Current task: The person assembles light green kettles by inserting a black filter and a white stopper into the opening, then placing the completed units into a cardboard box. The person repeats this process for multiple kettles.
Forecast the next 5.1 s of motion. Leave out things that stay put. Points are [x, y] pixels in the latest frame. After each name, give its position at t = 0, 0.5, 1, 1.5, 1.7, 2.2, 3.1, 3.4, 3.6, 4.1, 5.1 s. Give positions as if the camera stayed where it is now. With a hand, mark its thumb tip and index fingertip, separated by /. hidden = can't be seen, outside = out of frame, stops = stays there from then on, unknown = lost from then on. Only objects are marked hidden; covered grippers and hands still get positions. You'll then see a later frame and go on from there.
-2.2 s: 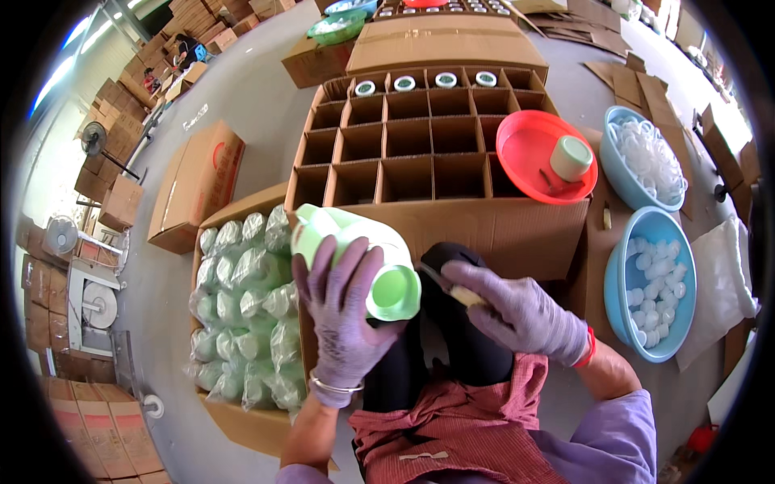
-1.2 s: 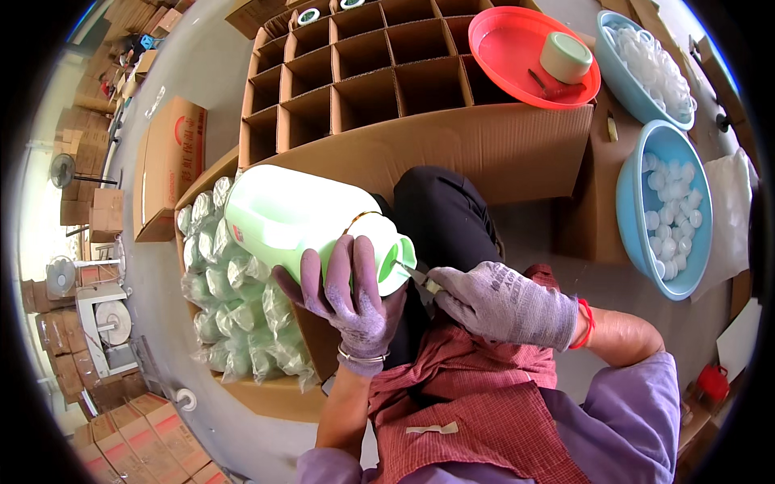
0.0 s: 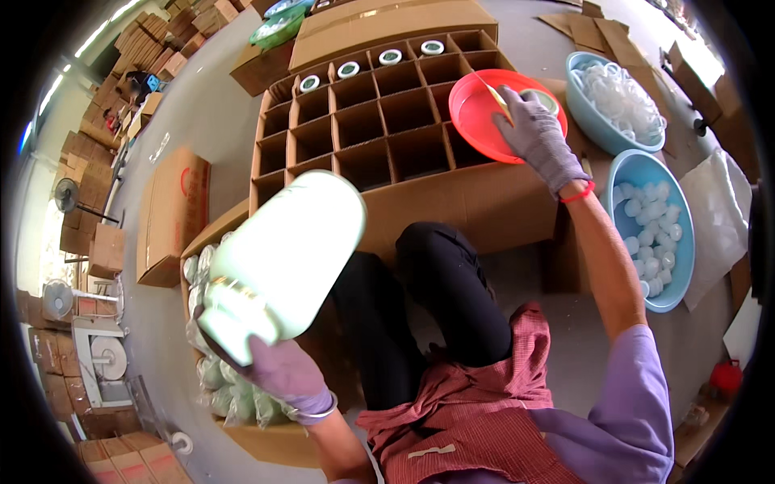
light green kettle body: [288, 260] [418, 364] [425, 359] [425, 359] [425, 359] [425, 359] [425, 359] [425, 359] [425, 359] [402, 377] [328, 344]
wooden-handled knife: [496, 97] [495, 120] stops
green base cap with black center: hidden [378, 312] [392, 323] [334, 232] [348, 207] [362, 166] [368, 135] stops
silver glass liner: [310, 83] [310, 83] [310, 83] [310, 83] [310, 83] [310, 83] [288, 68] [278, 129] [309, 194] [315, 346] [376, 328]
left hand: [277, 329]/[227, 311] [326, 325]/[346, 302] [306, 349]/[326, 322] [305, 257]/[334, 231] [356, 256]/[337, 217] [379, 217]/[375, 188] [349, 213]/[341, 196] [273, 194]/[297, 173] [267, 215]/[307, 184] [323, 374]/[305, 321] [296, 335]/[300, 311]
right hand: [489, 128]/[495, 102] [390, 349]/[384, 328] [451, 300]/[442, 271] [367, 264]/[329, 228] [352, 207]/[343, 170] [358, 154]/[356, 144] [298, 66]/[289, 46] [312, 123]/[288, 76] [340, 242]/[319, 164] [478, 397]/[458, 367] [416, 382]/[395, 328]

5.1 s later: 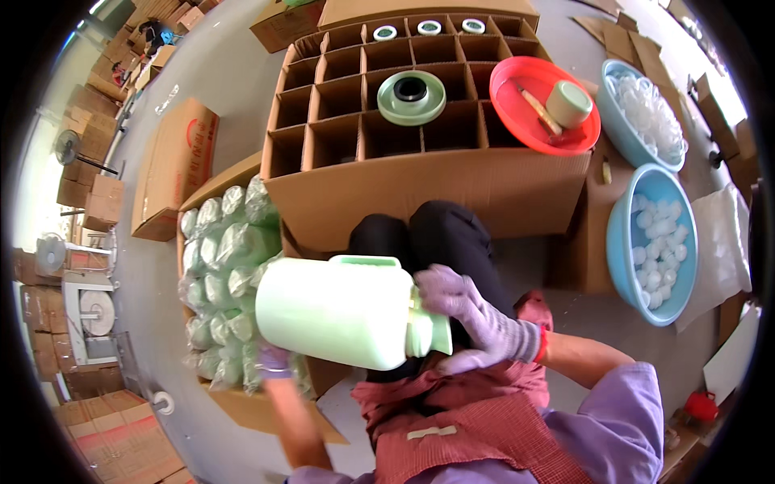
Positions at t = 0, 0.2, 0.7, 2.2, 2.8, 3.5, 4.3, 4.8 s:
light green kettle body: [345, 312] [419, 323] [409, 323] [471, 365] [467, 290] [449, 258] [357, 279] [372, 300]
green base cap with black center: [411, 97] [411, 97] [343, 170] [515, 338] [518, 251] [494, 226] [386, 245] [422, 280]
silver glass liner: [396, 300] [412, 296] [405, 304] hidden hidden hidden hidden hidden
red two-pronged tool: [563, 138] [563, 138] [563, 138] [563, 138] [563, 138] [563, 138] [537, 145] [452, 290]
left hand: [306, 299]/[311, 272] [413, 308]/[402, 284] [339, 182]/[350, 153] [447, 338]/[457, 326] [407, 267]/[414, 248] [362, 244]/[374, 229] [306, 249]/[322, 254] [336, 268]/[343, 266]
right hand: [434, 362]/[423, 302] [439, 182]/[424, 161] [361, 183]/[348, 145] [502, 329]/[485, 292] [515, 240]/[493, 199] [518, 174]/[492, 152] [534, 140]/[518, 138] [440, 293]/[444, 270]

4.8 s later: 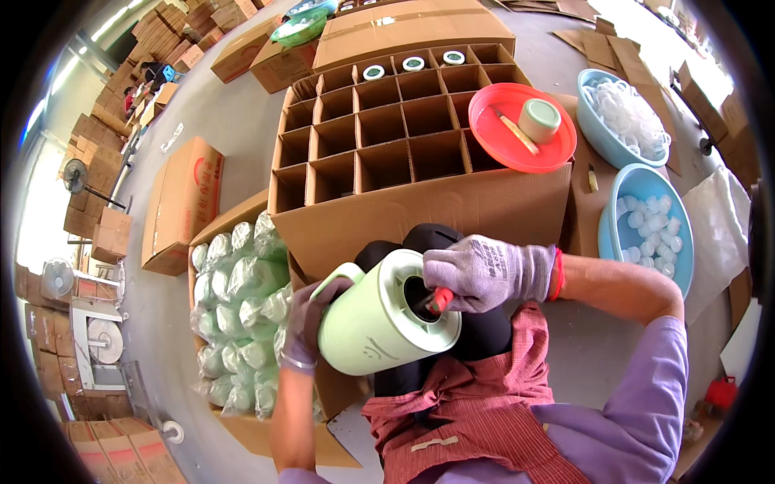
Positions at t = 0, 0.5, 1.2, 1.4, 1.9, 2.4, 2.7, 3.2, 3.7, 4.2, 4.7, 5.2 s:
light green kettle body: [373, 317] [430, 349] [336, 240] [342, 242] [340, 245] [376, 237] [364, 236] [357, 242] [351, 226] [344, 223] [418, 335] [430, 361]
silver glass liner: hidden hidden [371, 234] [381, 239] [356, 245] [422, 242] [419, 233] hidden hidden hidden hidden hidden
red two-pronged tool: [440, 299] [508, 142] [517, 155] stops
light green cup lid: [539, 120] [539, 120] [515, 103] [459, 184] [545, 143] [545, 143] [545, 143] [545, 143] [545, 143] [439, 216] [415, 250] [407, 302]
white stopper: hidden hidden hidden hidden hidden hidden [558, 214] [446, 222] [414, 212] hidden hidden hidden
left hand: [340, 291]/[347, 290] [389, 370]/[385, 335] [325, 299]/[335, 276] [323, 301]/[335, 278] [324, 299]/[339, 283] [347, 290]/[359, 281] [352, 292]/[363, 283] [362, 297]/[370, 283] [350, 280]/[358, 269] [355, 289]/[366, 269] [370, 337]/[356, 311] [340, 354]/[333, 340]
right hand: [433, 305]/[435, 285] [497, 147]/[498, 136] [515, 130]/[518, 78] [468, 219]/[474, 137] [577, 165]/[584, 154] [632, 246]/[632, 238] [555, 225]/[572, 192] [411, 258]/[440, 171] [484, 179]/[494, 127] [438, 267]/[439, 185] [403, 242]/[385, 227] [420, 276]/[404, 266]

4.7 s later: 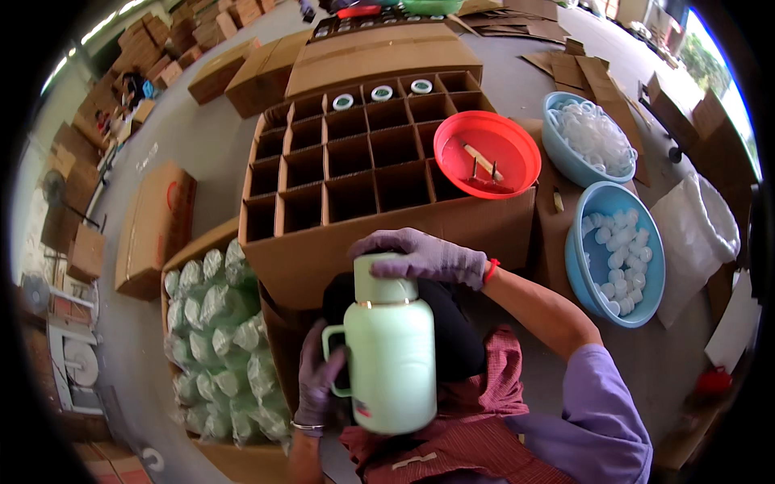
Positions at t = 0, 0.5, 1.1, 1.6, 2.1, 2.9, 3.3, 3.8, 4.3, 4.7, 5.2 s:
light green kettle body: [390, 361] [403, 385] [403, 385] [403, 385] [403, 385] [403, 385] [403, 385] [359, 409] [239, 299] [281, 285] [283, 297]
light green cup lid: [385, 278] [379, 329] [379, 329] [379, 329] [379, 329] [379, 329] [379, 329] [292, 410] [274, 313] [270, 275] [278, 294]
clear plastic bag: [223, 304] [223, 304] [223, 304] [204, 313] [165, 248] [326, 279] [417, 367] [355, 394] [229, 295] [273, 288] [279, 299]
left hand: [344, 363]/[330, 337] [315, 378]/[307, 365] [233, 309]/[217, 309] [176, 317]/[175, 314] [120, 240]/[110, 222] [317, 321]/[316, 308] [387, 446]/[382, 426] [339, 438]/[347, 429] [232, 323]/[237, 321] [249, 318]/[248, 318] [243, 325]/[241, 324]
right hand: [374, 271]/[357, 256] [391, 303]/[375, 294] [347, 282]/[339, 271] [333, 285]/[326, 276] [276, 247]/[244, 199] [401, 248]/[399, 234] [484, 422]/[476, 415] [448, 421]/[438, 412] [275, 288]/[264, 279] [314, 333]/[296, 327] [321, 324]/[303, 320]

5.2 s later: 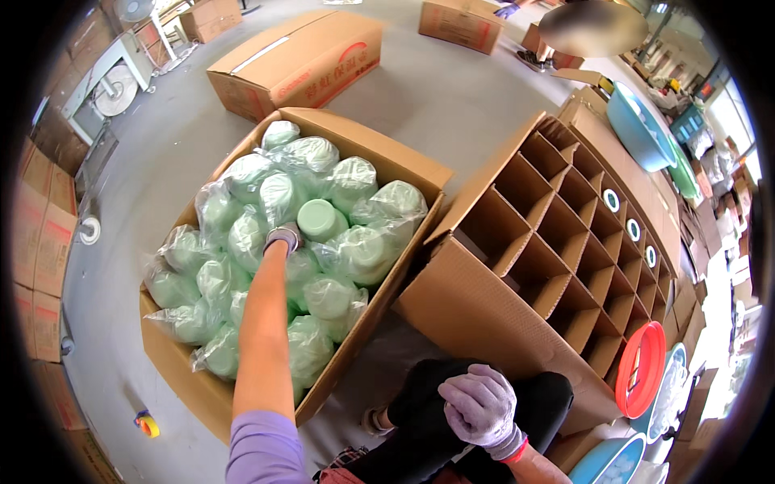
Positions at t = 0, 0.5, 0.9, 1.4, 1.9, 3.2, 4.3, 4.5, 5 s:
wooden-handled knife: [634, 368] [634, 368] [634, 368] [634, 368] [632, 346] [501, 461] [505, 483] [650, 390] [646, 383]
light green kettle body: [325, 235] [365, 220] outside outside outside [540, 435] [535, 433] [563, 431] outside
light green cup lid: [317, 219] [372, 112] outside [612, 438] [655, 371] [654, 383] stops
left hand: [304, 239]/[302, 235] [284, 195]/[295, 151] [511, 410]/[528, 397] [517, 464]/[520, 412] outside/[508, 449] [517, 459]/[540, 446] [499, 453]/[508, 445] outside/[474, 448] [491, 450]/[497, 426]
right hand: [453, 401]/[447, 390] [479, 388]/[535, 329] outside/[523, 458] [585, 443]/[617, 413] [633, 347]/[640, 341] [514, 483]/[507, 482] [538, 481]/[525, 483] [645, 395]/[652, 390] outside

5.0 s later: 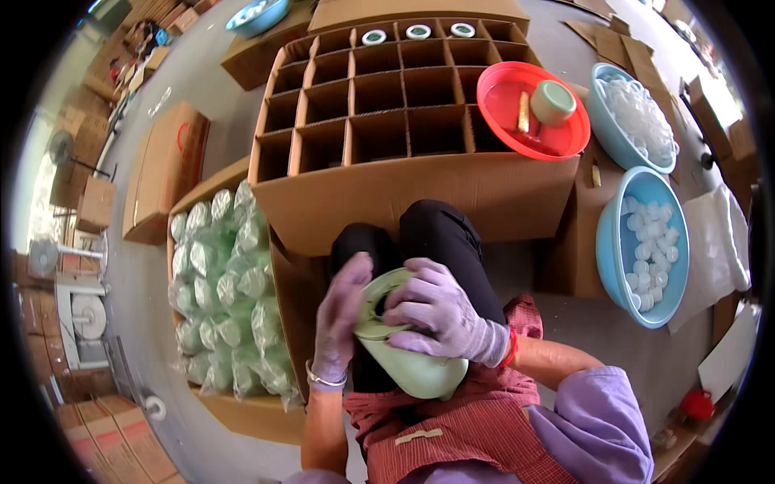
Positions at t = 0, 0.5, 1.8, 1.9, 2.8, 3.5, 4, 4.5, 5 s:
light green kettle body: [418, 357] [411, 351] [406, 264] [408, 260] [394, 332] [367, 388] [336, 348] [357, 298] [404, 336]
green base cap with black center: [387, 302] [411, 102] [411, 102] [411, 102] [411, 102] [411, 102] [411, 102] [411, 102] [381, 112]
silver glass liner: [463, 30] [463, 30] [462, 37] [466, 38] [331, 191] [345, 284] [355, 335] [375, 326] [397, 316]
left hand: [352, 292]/[364, 270] [317, 337]/[340, 308] [407, 254]/[416, 214] [407, 250]/[415, 211] [276, 213]/[309, 187] [341, 388]/[323, 360] [333, 355]/[318, 327] [323, 307]/[326, 258] [376, 246]/[376, 222]
right hand: [397, 336]/[402, 316] [468, 278]/[463, 244] [455, 36]/[455, 28] [456, 35]/[455, 27] [384, 234]/[371, 164] [456, 408]/[416, 376] [354, 392]/[315, 302] [454, 347]/[438, 304] [395, 122]/[370, 107]

